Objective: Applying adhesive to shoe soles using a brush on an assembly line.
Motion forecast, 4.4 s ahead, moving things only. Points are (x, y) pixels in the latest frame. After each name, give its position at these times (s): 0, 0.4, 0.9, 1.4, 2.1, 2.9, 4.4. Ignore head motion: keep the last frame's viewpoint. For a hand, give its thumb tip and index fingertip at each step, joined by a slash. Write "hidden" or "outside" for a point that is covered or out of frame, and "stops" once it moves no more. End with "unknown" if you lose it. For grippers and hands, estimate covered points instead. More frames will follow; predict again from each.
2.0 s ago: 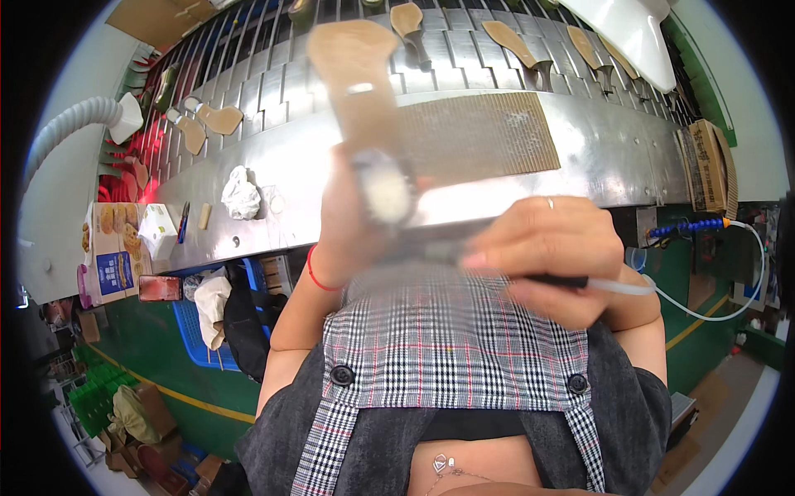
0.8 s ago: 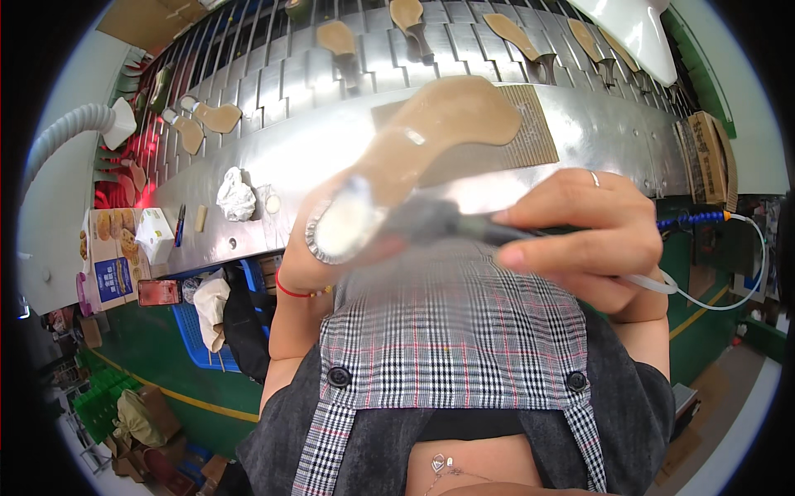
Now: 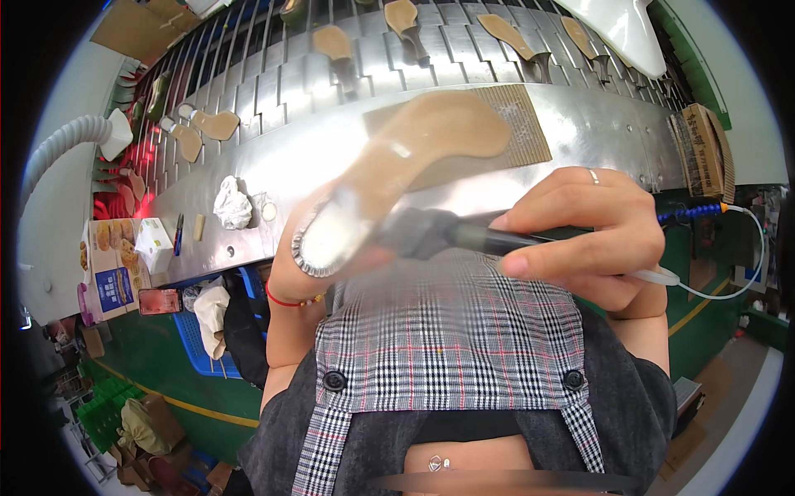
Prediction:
black glue brush with feed tube: (512, 242) (508, 219) (538, 200) (555, 136) (553, 104) (550, 111) (414, 219)
tan high-heeled shoe sole: (395, 161) (389, 167) (381, 166) (430, 155) (308, 62) (319, 56) (319, 56)
tan high-heeled shoe sole: (212, 123) (212, 123) (212, 123) (212, 123) (212, 123) (181, 151) (309, 151)
left hand: (385, 266)/(369, 176) (369, 269)/(353, 176) (369, 276)/(352, 180) (414, 249)/(402, 170) (301, 95)/(297, 94) (229, 118)/(217, 125) (288, 151)/(299, 72)
right hand: (537, 275)/(513, 267) (538, 255)/(513, 238) (570, 229)/(547, 194) (596, 148)/(569, 130) (593, 109)/(564, 95) (588, 116)/(561, 103) (427, 244)/(403, 196)

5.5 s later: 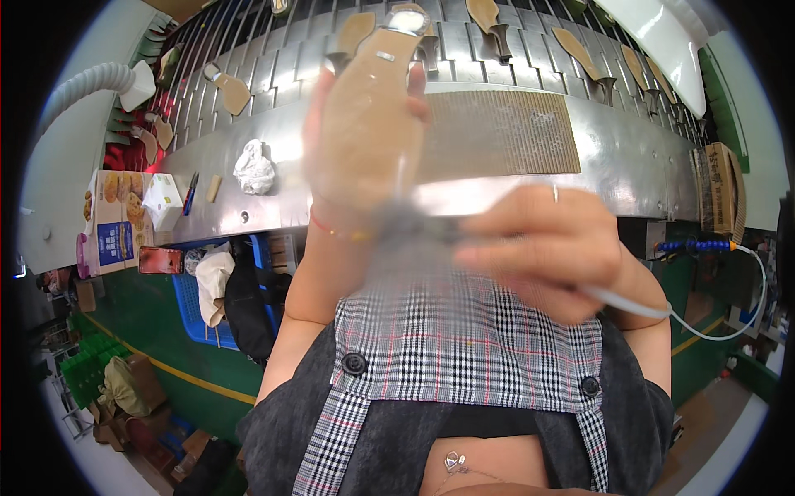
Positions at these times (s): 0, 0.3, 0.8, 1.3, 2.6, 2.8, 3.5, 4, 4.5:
black glue brush with feed tube: (478, 246) (494, 264) (518, 245) (533, 226) (554, 166) (518, 176) (519, 202) (539, 202) (550, 220)
tan high-heeled shoe sole: (373, 112) (382, 125) (398, 146) (406, 159) (392, 130) (408, 113) (440, 117) (445, 141) (434, 145)
left hand: (325, 75)/(397, 52) (340, 70)/(431, 67) (330, 82)/(445, 86) (312, 101)/(449, 101) (330, 174)/(397, 133) (428, 196)/(422, 125) (453, 183)/(434, 137) (423, 206)/(405, 149) (402, 225)/(393, 163)
right hand: (500, 260)/(474, 243) (517, 275)/(489, 266) (567, 280)/(531, 267) (582, 278)/(546, 249) (593, 193)/(569, 163) (538, 200)/(521, 167) (553, 243)/(530, 215) (575, 260)/(552, 239) (575, 260)/(561, 243)

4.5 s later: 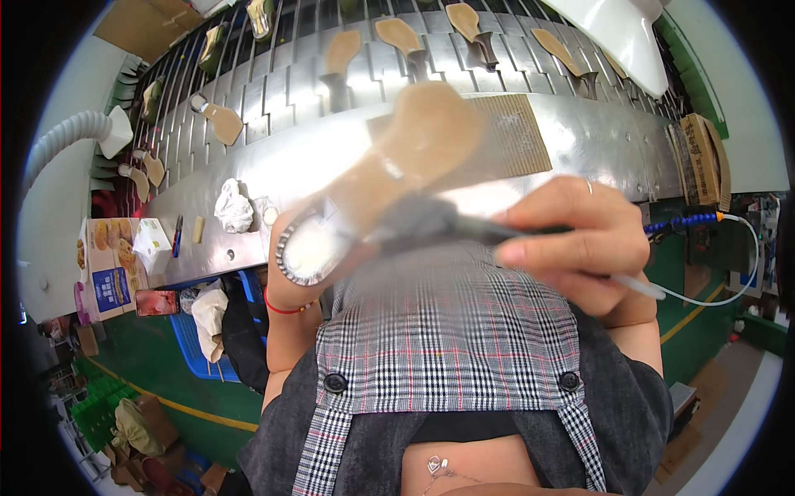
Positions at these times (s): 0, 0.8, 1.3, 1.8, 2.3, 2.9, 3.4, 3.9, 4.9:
black glue brush with feed tube: (499, 236) (532, 172) (522, 120) (536, 115) (529, 105) (449, 111) (383, 224) (386, 283) (406, 271)
tan high-heeled shoe sole: (385, 174) (339, 165) (300, 70) (317, 62) stops
tan high-heeled shoe sole: (220, 120) (220, 120) (220, 120) (216, 119) (157, 136) (246, 186) (227, 212) (246, 188) (271, 209)
left hand: (367, 253)/(352, 195) (312, 244)/(290, 176) (301, 102)/(300, 102) (238, 111)/(224, 120) (199, 103)/(220, 78) (303, 140)/(334, 91) (270, 162)/(251, 101) (255, 141)/(242, 94) (262, 140)/(327, 99)
right hand: (533, 271)/(510, 258) (577, 201)/(550, 174) (558, 138)/(534, 114) (575, 131)/(553, 108) (568, 121)/(544, 101) (508, 100)/(462, 99) (408, 245)/(381, 206) (407, 287)/(375, 260) (436, 288)/(396, 276)

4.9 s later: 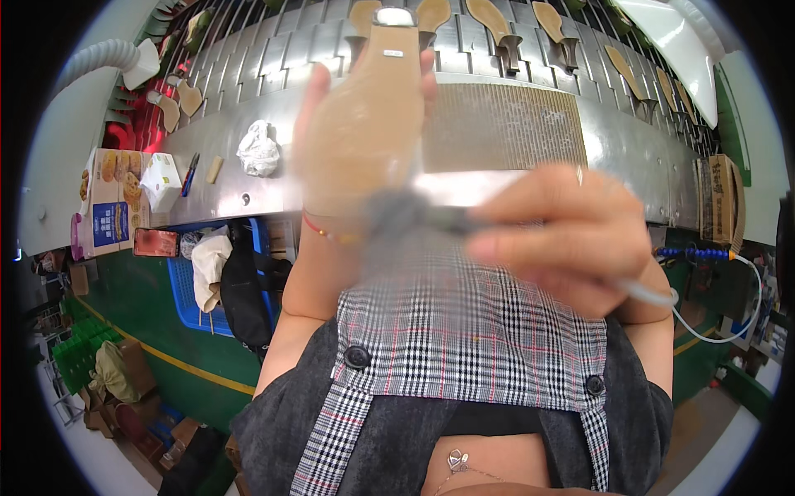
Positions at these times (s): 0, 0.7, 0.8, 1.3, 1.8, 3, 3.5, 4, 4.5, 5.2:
black glue brush with feed tube: (484, 232) (526, 227) (538, 177) (564, 180) (587, 189) (518, 199) (539, 212) (550, 186) (551, 177) (567, 169)
tan high-heeled shoe sole: (373, 118) (387, 146) (389, 150) (408, 171) (414, 179) (435, 94) (452, 124) (454, 118) (451, 106) (435, 104)
left hand: (322, 72)/(403, 46) (310, 84)/(410, 83) (312, 82)/(426, 86) (291, 96)/(425, 104) (273, 116)/(421, 124) (451, 174)/(421, 132) (439, 192)/(432, 148) (420, 191)/(409, 140) (418, 212)/(424, 139) (379, 212)/(374, 134)
right hand: (508, 256)/(479, 234) (573, 267)/(539, 244) (580, 227)/(552, 196) (604, 234)/(580, 209) (635, 234)/(605, 198) (547, 248)/(519, 220) (581, 261)/(546, 238) (570, 237)/(549, 218) (572, 213)/(553, 191) (590, 206)/(584, 169)

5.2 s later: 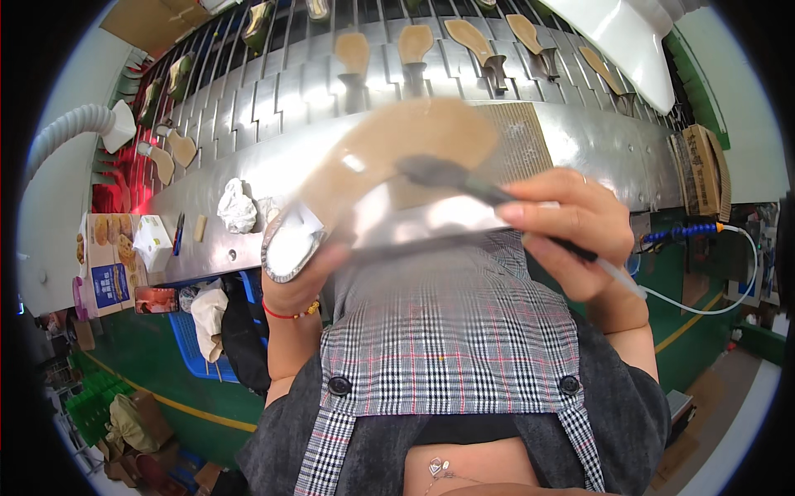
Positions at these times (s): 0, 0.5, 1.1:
black glue brush with feed tube: (499, 200) (527, 188) (372, 157)
tan high-heeled shoe sole: (366, 161) (342, 145) (352, 181)
left hand: (340, 263)/(326, 192) (319, 230)/(318, 180) (346, 190)/(372, 160)
right hand: (532, 229)/(512, 199) (555, 210)/(536, 176) (390, 217)/(360, 200)

